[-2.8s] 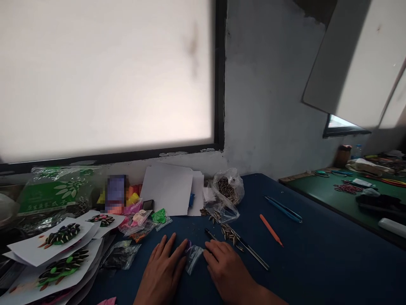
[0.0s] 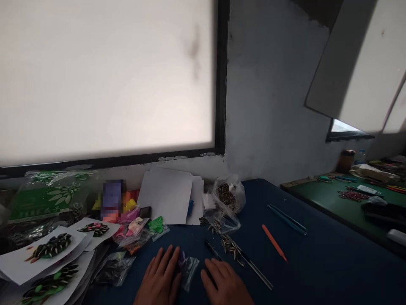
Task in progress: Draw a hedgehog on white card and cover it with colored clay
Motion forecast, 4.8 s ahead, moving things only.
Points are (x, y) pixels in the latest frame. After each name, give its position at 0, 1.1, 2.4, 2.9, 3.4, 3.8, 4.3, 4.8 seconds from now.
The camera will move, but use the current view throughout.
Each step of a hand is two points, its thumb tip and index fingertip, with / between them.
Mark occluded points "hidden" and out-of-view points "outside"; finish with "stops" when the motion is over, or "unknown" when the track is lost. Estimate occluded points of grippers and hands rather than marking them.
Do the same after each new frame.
white paper sheet: (166, 197) (166, 197) (164, 198) (170, 247) (172, 297) (173, 301) outside outside
small bag of purple clay: (188, 269) (191, 265) (184, 289) stops
left hand: (176, 275)/(181, 250) (179, 272)/(186, 250) (182, 274)/(185, 252) (153, 241)/(154, 236) (157, 293)/(166, 262) (151, 284)/(162, 264) (154, 280)/(170, 258) (191, 298)/(183, 262)

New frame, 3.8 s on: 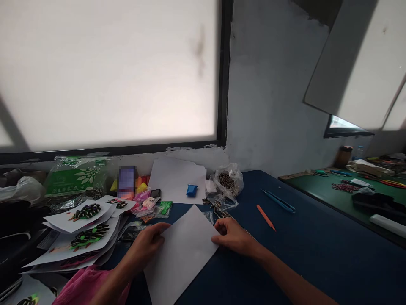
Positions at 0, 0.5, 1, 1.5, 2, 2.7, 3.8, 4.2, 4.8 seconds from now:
white paper sheet: (183, 252) (186, 267) (188, 262) (191, 264) (187, 261) (189, 261) (190, 267) (191, 268) (191, 262)
left hand: (166, 239)/(173, 229) (168, 237)/(179, 224) (196, 252)/(190, 229) (195, 254)/(202, 236) (186, 251)/(189, 229) (189, 251)/(191, 230) (177, 242)/(184, 231) (179, 242)/(187, 229) (176, 230)/(173, 230)
right hand: (213, 239)/(214, 237) (216, 232)/(214, 238) (207, 235)/(202, 225) (210, 231)/(206, 221) (210, 239)/(207, 238) (208, 244)/(210, 242) (213, 245)/(206, 243) (206, 257)/(205, 246) (203, 247)/(199, 231)

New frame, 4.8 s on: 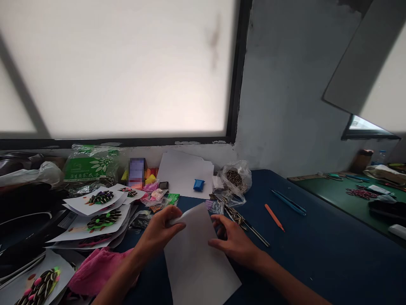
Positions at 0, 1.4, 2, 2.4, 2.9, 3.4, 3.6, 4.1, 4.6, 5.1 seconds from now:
white paper sheet: (197, 254) (189, 232) (193, 234) (192, 233) (193, 234) (192, 234) (189, 233) (188, 232) (188, 230) (203, 236)
left hand: (184, 222)/(181, 222) (181, 233)/(176, 228) (199, 243)/(202, 226) (199, 243)/(200, 224) (195, 239)/(197, 221) (188, 229)/(189, 214) (175, 223)/(176, 218) (175, 223)/(171, 220) (180, 219)/(175, 208) (197, 224)/(193, 224)
right hand: (210, 241)/(206, 225) (208, 232)/(214, 245) (209, 237)/(210, 236) (198, 246)/(197, 226) (196, 255)/(197, 226) (196, 255)/(196, 229) (196, 256)/(195, 229) (196, 256)/(196, 229) (197, 255)/(197, 226) (198, 221)/(204, 227)

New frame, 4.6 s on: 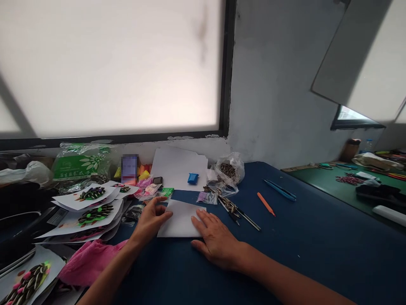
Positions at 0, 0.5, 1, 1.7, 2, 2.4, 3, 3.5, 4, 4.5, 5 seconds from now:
white paper sheet: (182, 219) (195, 222) (193, 231) (194, 227) (197, 231) (201, 240) (201, 243) (207, 226) (203, 223) (193, 247) (189, 221)
left hand: (174, 209)/(169, 200) (188, 210)/(186, 212) (180, 211)/(175, 218) (182, 203)/(187, 208) (196, 215)/(195, 219) (196, 215)/(193, 224) (197, 214)/(196, 223) (191, 213)/(191, 221) (184, 205)/(183, 215) (191, 211)/(187, 223) (178, 199)/(168, 210)
right hand: (191, 242)/(192, 215) (190, 209)/(197, 214) (193, 219)/(190, 226) (198, 206)/(199, 210) (199, 209)/(200, 211) (197, 210)/(199, 224) (197, 209)/(209, 222) (206, 196)/(215, 209) (207, 194)/(216, 207) (194, 212)/(205, 223) (206, 193)/(219, 208)

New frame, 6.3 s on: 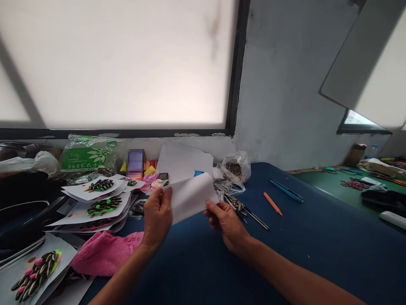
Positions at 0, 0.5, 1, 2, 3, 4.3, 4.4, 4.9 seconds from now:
white paper sheet: (189, 198) (194, 209) (192, 212) (195, 220) (196, 222) (190, 236) (191, 238) (187, 235)
left hand: (174, 187)/(173, 197) (180, 192)/(171, 206) (179, 194)/(173, 209) (197, 225)/(198, 209) (205, 230)/(197, 207) (188, 230)/(192, 215) (188, 229)/(190, 215) (206, 242)/(207, 223)
right hand: (205, 201)/(208, 209) (212, 197)/(214, 205) (208, 206)/(212, 211) (184, 251)/(191, 218) (219, 261)/(219, 226) (197, 259)/(195, 231) (195, 263)/(191, 240) (239, 207)/(230, 204)

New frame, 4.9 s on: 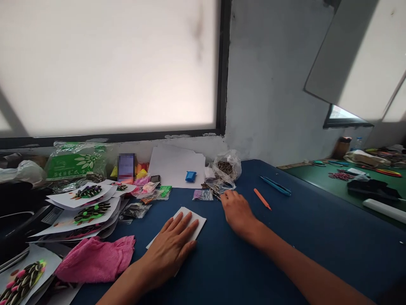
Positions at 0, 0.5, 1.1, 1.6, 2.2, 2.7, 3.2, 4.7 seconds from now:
slim silver craft knife: hidden hidden (227, 197) (218, 216) (212, 218) (213, 216) (212, 217) (210, 221)
left hand: (197, 241)/(199, 222) (191, 229)/(191, 213) (192, 233)/(190, 211) (189, 234)/(178, 212) (185, 232)/(188, 214) (182, 228)/(182, 216) (181, 225)/(185, 211) (189, 233)/(199, 222)
right hand: (230, 204)/(222, 202) (236, 211)/(237, 203) (243, 205)/(234, 204) (227, 217)/(222, 221) (220, 218)/(216, 221) (221, 217)/(217, 219) (220, 217)/(215, 220) (216, 220)/(216, 222)

